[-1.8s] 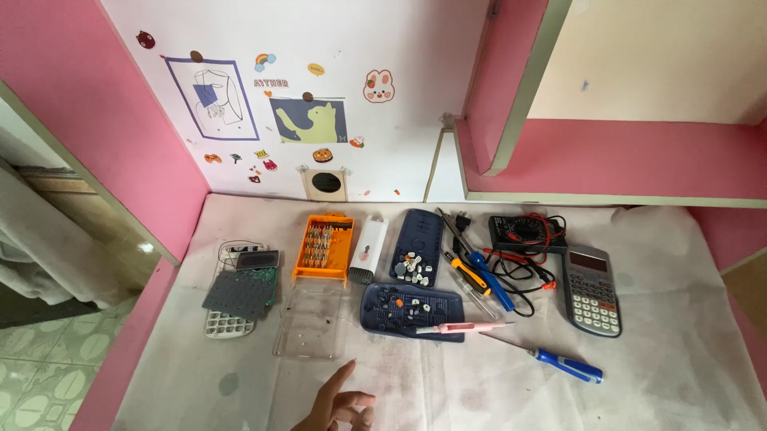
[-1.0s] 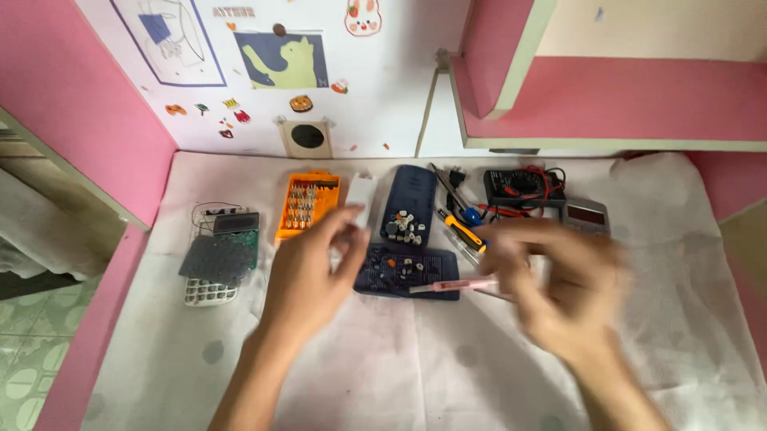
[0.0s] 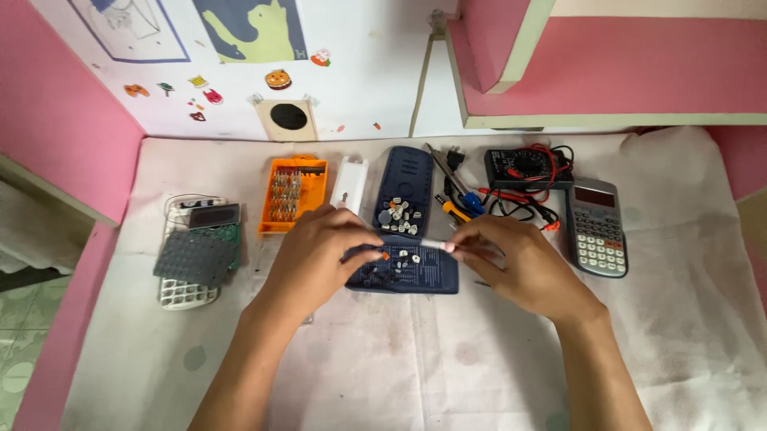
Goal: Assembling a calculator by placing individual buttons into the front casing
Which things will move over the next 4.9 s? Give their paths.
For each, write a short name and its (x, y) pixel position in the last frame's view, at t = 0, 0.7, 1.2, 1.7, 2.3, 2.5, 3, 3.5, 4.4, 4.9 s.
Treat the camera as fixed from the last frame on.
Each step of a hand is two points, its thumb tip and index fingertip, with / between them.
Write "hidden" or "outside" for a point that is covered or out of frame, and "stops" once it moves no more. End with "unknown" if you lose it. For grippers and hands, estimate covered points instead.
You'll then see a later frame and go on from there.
pink and white cleaning brush pen: (470, 251) (488, 235) (478, 238) (458, 242) (434, 248) (436, 246) (440, 242) (441, 248) (445, 253) (435, 253)
left hand: (372, 253)/(379, 243) (395, 270)/(396, 267) (392, 242)/(401, 238) (400, 246)/(405, 237) (399, 249)/(406, 237) (397, 247)/(403, 232) (403, 247)/(408, 236) (403, 252)/(407, 236) (404, 258)/(407, 246) (403, 259)/(407, 245)
right hand: (458, 261)/(449, 250) (467, 236)/(450, 216) (459, 244)/(441, 218) (444, 249)/(429, 228) (424, 256)/(416, 241) (426, 253)/(417, 238) (428, 251)/(419, 238) (433, 253)/(423, 238) (434, 262)/(423, 241) (426, 264)/(417, 240)

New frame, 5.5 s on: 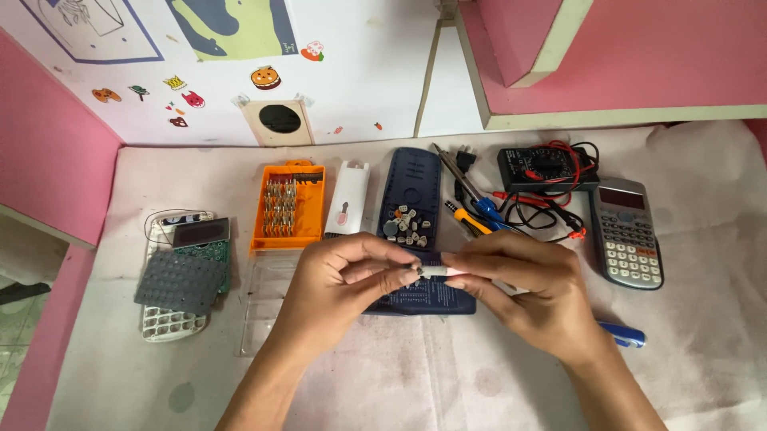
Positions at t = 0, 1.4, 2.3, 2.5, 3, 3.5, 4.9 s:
pink and white cleaning brush pen: (469, 274) (472, 261) (455, 272) (452, 274) (466, 268) (464, 269) (498, 236)
left hand: (412, 280)/(411, 262) (408, 269)/(408, 260) (411, 279)/(413, 266) (414, 279)/(416, 265) (415, 279)/(415, 263) (419, 278)/(415, 267) (364, 284)/(368, 268)
right hand: (451, 281)/(444, 258) (454, 272)/(448, 251) (441, 283)/(434, 257) (440, 284)/(433, 257) (449, 279)/(445, 254) (446, 282)/(437, 256) (488, 226)/(476, 219)

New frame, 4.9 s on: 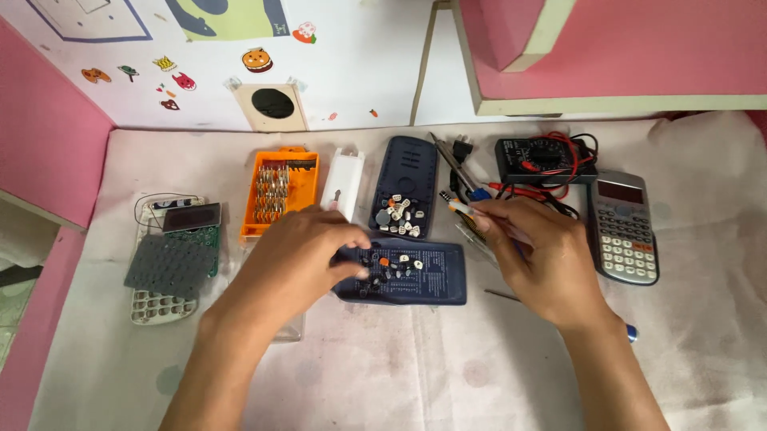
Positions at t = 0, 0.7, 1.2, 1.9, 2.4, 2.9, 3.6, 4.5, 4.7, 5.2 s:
pink and white cleaning brush pen: (491, 223) (455, 269) (472, 251) (461, 250) (456, 251) (442, 237) (460, 237) (450, 241) stops
small white calculator button: (418, 265) (379, 262) (418, 246) (412, 248) (405, 246) (396, 238) (403, 229) (400, 241) stops
left hand: (356, 269)/(360, 253) (373, 259)/(386, 253) (419, 256)/(417, 245) (411, 257)/(416, 244) (405, 253)/(407, 243) (400, 251)/(402, 232) (400, 246)/(400, 229) (405, 253)/(404, 232) stops
right hand: (481, 212)/(469, 205) (439, 269)/(426, 266) (434, 250)/(431, 249) (439, 258)/(432, 240) (439, 253)/(431, 239) (421, 246)/(412, 230) (441, 240)/(434, 224) (431, 249)/(429, 230) (427, 250)/(426, 231) (423, 256)/(422, 236)

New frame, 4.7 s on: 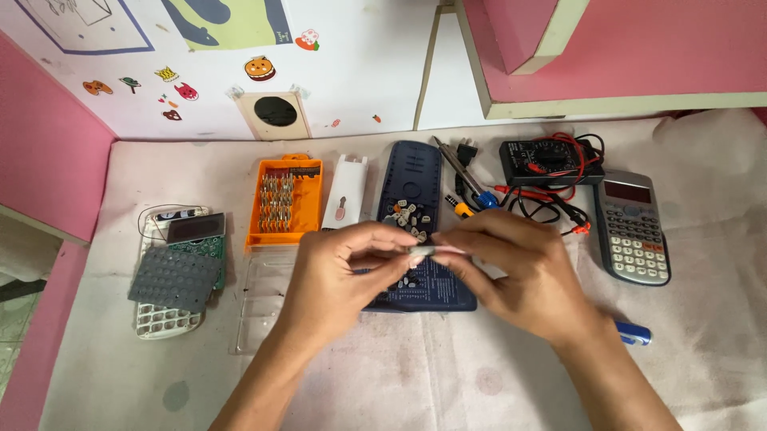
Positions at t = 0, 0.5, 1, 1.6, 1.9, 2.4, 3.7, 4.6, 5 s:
pink and white cleaning brush pen: (460, 251) (459, 251) (476, 242) (464, 252) (464, 251) (464, 252) (476, 241) (472, 246) (455, 253)
left hand: (413, 262)/(413, 241) (414, 263)/(416, 242) (414, 262)/(413, 243) (418, 268)/(410, 222) (416, 266)/(410, 219) (413, 265)/(409, 219) (408, 254)/(397, 224) (413, 260)/(415, 244) (407, 257)/(413, 241)
right hand: (438, 259)/(437, 239) (434, 265)/(432, 244) (453, 249)/(452, 228) (443, 262)/(441, 241) (440, 263)/(437, 242) (439, 263)/(436, 243) (457, 247)/(453, 229) (451, 254)/(443, 234) (436, 264)/(432, 244)

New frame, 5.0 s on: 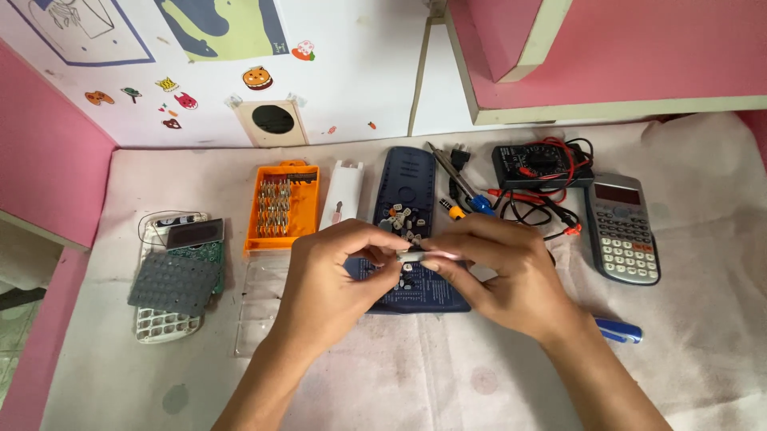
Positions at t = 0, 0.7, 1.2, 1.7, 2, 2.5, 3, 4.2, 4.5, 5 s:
pink and white cleaning brush pen: (448, 255) (455, 249) (469, 246) (448, 257) (442, 259) (444, 256) (457, 245) (539, 201) stops
small white calculator button: (399, 256) (401, 251) (398, 248) (401, 258) (398, 255) (392, 251) hidden (438, 246) (439, 244) (404, 214)
left hand: (401, 259)/(407, 244) (405, 258)/(411, 244) (401, 255)/(406, 242) (403, 265)/(407, 243) (402, 262)/(411, 247) (388, 256)/(396, 247) (383, 255)/(387, 252) (408, 221)/(410, 223) (432, 238)/(428, 242) (394, 217)/(396, 219)
right hand: (430, 265)/(426, 246) (435, 258)/(432, 240) (446, 255)/(440, 238) (429, 263)/(426, 243) (427, 267)/(424, 247) (425, 255)/(419, 253) (437, 242)/(433, 238) (519, 187)/(513, 185) (517, 190)/(510, 185) (513, 191)/(509, 187)

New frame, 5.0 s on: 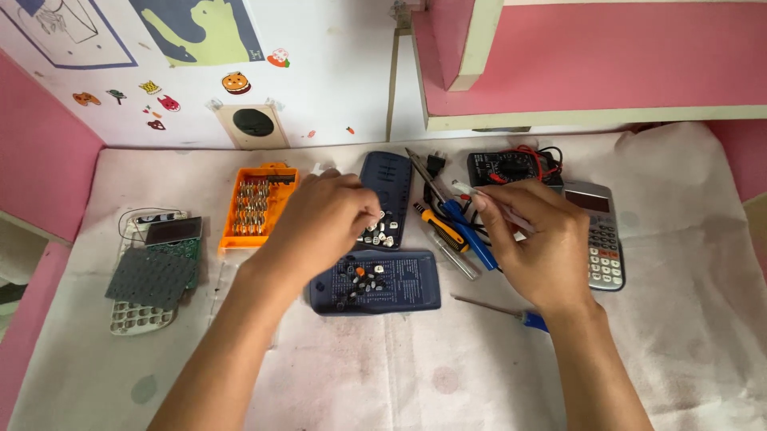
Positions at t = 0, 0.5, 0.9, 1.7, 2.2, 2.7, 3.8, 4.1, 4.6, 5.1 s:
pink and white cleaning brush pen: (499, 206) (485, 212) (485, 212) (435, 248) (432, 246) (422, 249) (430, 250) (421, 252) stops
small white calculator button: (379, 269) (379, 269) (377, 268) (378, 248) (374, 243) (373, 248) (379, 245) (383, 251) (378, 254) (377, 255)
left hand: (371, 219)/(372, 220) (351, 284)/(352, 279) (376, 265)/(371, 269) (378, 262)/(389, 244) (377, 253)/(384, 235) (377, 254)/(379, 242) (381, 257)/(380, 242) (387, 262)/(385, 242) (378, 257)/(383, 246) (371, 256)/(377, 246)
right hand: (479, 194)/(475, 190) (467, 199)/(465, 197) (467, 202)/(463, 199) (418, 244)/(404, 235) (419, 246)/(408, 239) (406, 248)/(397, 241) (408, 248)/(400, 240) (403, 249)/(394, 242) (397, 251)/(392, 247) (398, 252)/(393, 248)

